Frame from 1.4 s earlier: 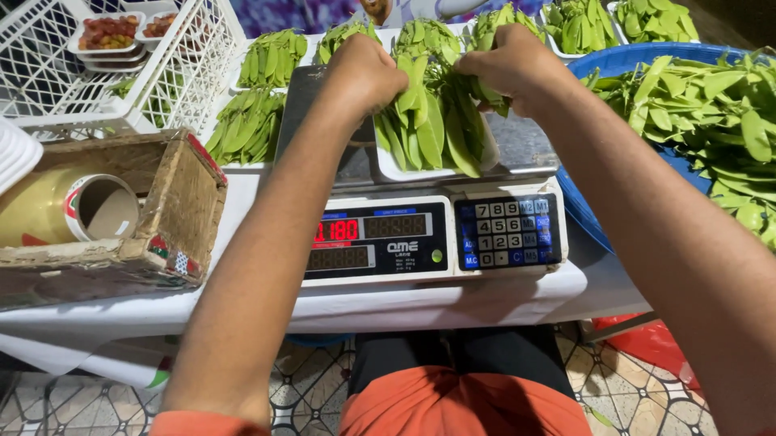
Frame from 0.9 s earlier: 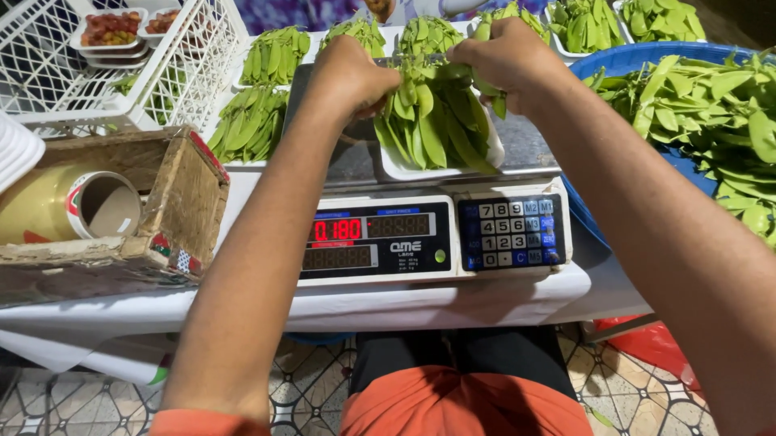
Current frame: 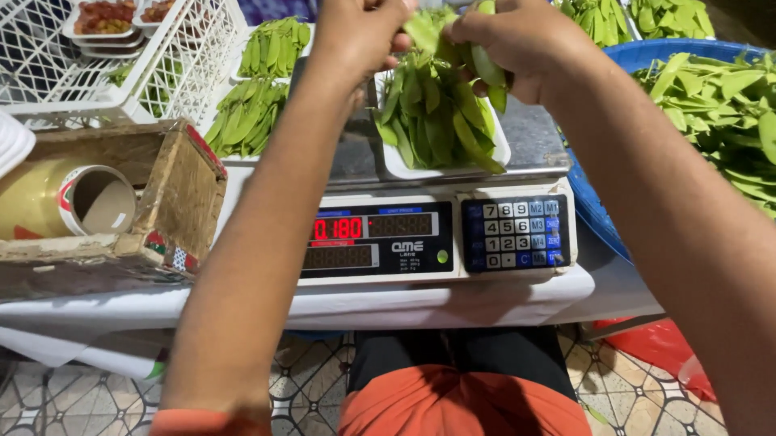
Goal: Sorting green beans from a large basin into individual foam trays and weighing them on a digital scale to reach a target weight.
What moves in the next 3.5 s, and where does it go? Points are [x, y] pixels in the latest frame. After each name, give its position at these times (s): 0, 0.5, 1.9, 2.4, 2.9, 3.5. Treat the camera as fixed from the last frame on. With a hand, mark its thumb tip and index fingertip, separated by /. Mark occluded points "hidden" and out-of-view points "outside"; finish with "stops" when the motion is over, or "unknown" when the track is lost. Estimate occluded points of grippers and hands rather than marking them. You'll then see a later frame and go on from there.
single flat green bean pod: [421, 31] [363, 69] [335, 106] [357, 110] [362, 87] [395, 98]
handful of green bean pods: [483, 61] [489, 71] [506, 67] [501, 87] [485, 44] [477, 80]
left hand: [409, 5]/outside [368, 20]/[363, 38] [361, 122]/[366, 123] [389, 119]/[388, 112] [368, 48]/[392, 61] [383, 73]/[395, 73]
right hand: [449, 29]/[469, 43] [449, 31]/[457, 21] [494, 90]/[495, 87] [491, 103]/[489, 99] [478, 20]/[458, 23] [490, 75]/[470, 74]

